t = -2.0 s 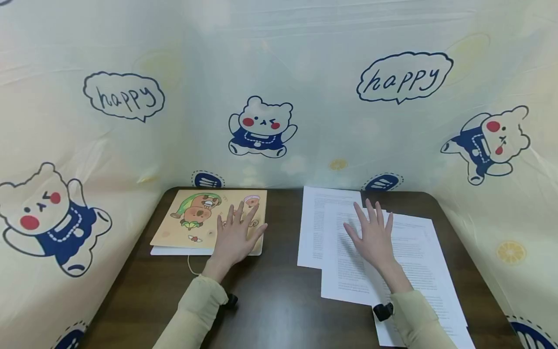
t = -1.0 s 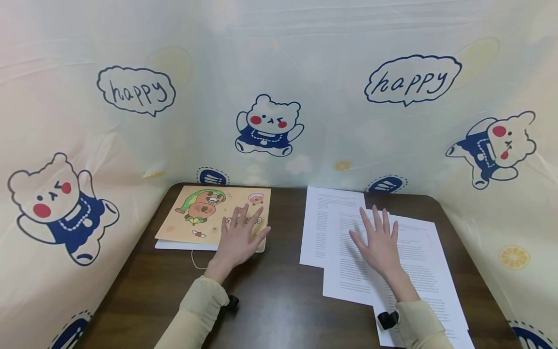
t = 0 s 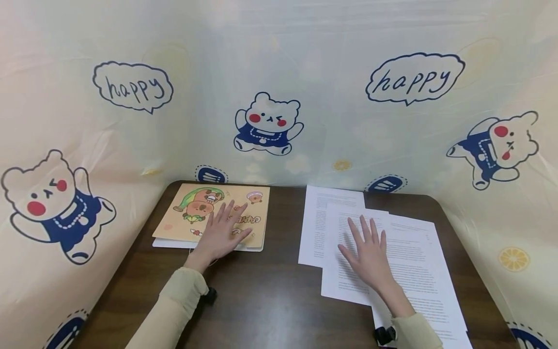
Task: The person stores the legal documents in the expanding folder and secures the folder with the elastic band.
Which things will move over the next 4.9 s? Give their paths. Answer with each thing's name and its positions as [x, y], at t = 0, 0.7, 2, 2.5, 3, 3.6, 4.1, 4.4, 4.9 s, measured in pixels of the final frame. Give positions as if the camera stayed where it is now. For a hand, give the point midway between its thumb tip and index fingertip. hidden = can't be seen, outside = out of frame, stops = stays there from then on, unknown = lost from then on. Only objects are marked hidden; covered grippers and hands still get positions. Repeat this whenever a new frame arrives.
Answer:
orange capybara expanding folder: [214, 213] [214, 213] [216, 212] [217, 216] [222, 218] [228, 220] [228, 223] [227, 227] [226, 228]
left hand: [240, 217] [216, 209] [206, 200] [207, 203] [211, 205] [213, 208] [214, 210] [218, 211] [219, 213]
right hand: [337, 234] [313, 252] [288, 275] [282, 280] [277, 266] [277, 264] unknown

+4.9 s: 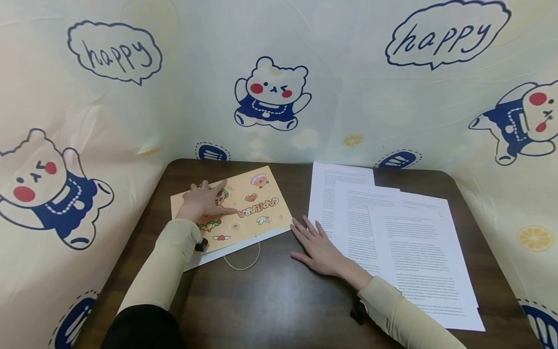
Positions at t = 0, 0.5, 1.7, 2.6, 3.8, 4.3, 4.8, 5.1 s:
orange capybara expanding folder: [229, 211] [228, 214] [228, 227] [236, 236] [247, 247] [248, 248] stops
left hand: [221, 195] [220, 198] [221, 208] [221, 221] [224, 238] [225, 240] [231, 241] [234, 242]

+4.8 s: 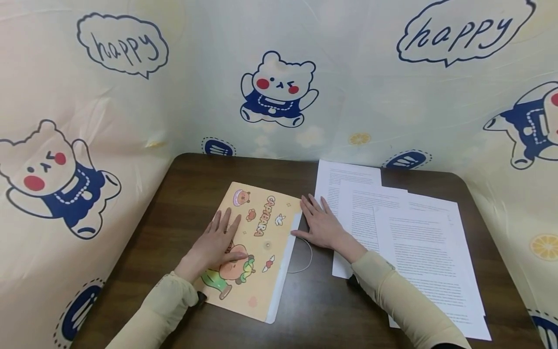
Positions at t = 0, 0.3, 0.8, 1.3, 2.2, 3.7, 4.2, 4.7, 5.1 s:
orange capybara expanding folder: [251, 245] [254, 246] [256, 245] [259, 248] [264, 254] [263, 246] stops
left hand: [234, 236] [237, 238] [240, 239] [243, 242] [248, 246] [264, 191] [268, 194] [295, 212] [296, 216]
right hand: [288, 216] [287, 218] [283, 238] [286, 250] [292, 260] [293, 253] [294, 253] [296, 254] [296, 273]

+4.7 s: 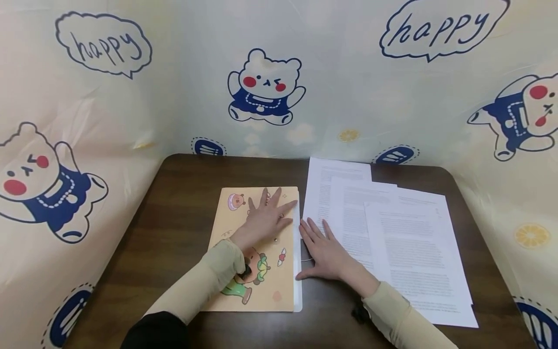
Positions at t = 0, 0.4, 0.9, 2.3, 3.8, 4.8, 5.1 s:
left hand: [286, 210] [287, 214] [290, 217] [288, 217] [269, 200] [236, 190] [229, 188]
right hand: [288, 252] [287, 270] [285, 286] unknown

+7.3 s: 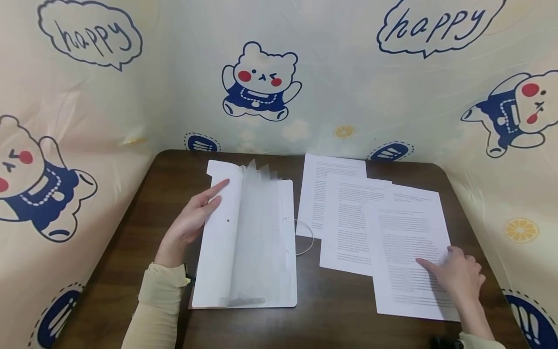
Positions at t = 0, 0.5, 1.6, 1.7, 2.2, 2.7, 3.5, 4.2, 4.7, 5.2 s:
printed white document sheet: [412, 254] [413, 254] hidden hidden hidden [347, 232] [309, 226] [287, 229] [282, 230] [271, 230]
right hand: [430, 257] [439, 264] unknown

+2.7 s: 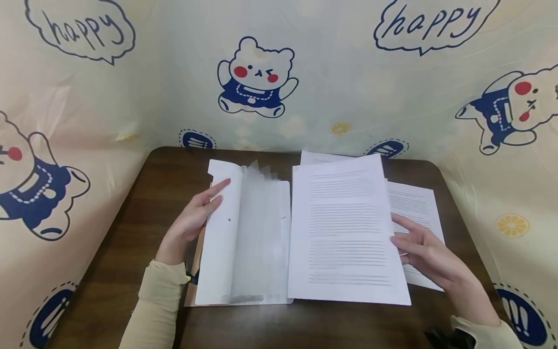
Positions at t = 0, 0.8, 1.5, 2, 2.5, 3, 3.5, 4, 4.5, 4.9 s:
printed white document sheet: [344, 229] [306, 223] [283, 226] [279, 228] [267, 227] [260, 231] [255, 235] stops
right hand: [379, 229] [336, 215] [310, 220] [306, 224] [292, 224] [276, 228] [264, 233] [264, 234] [296, 221] [342, 209]

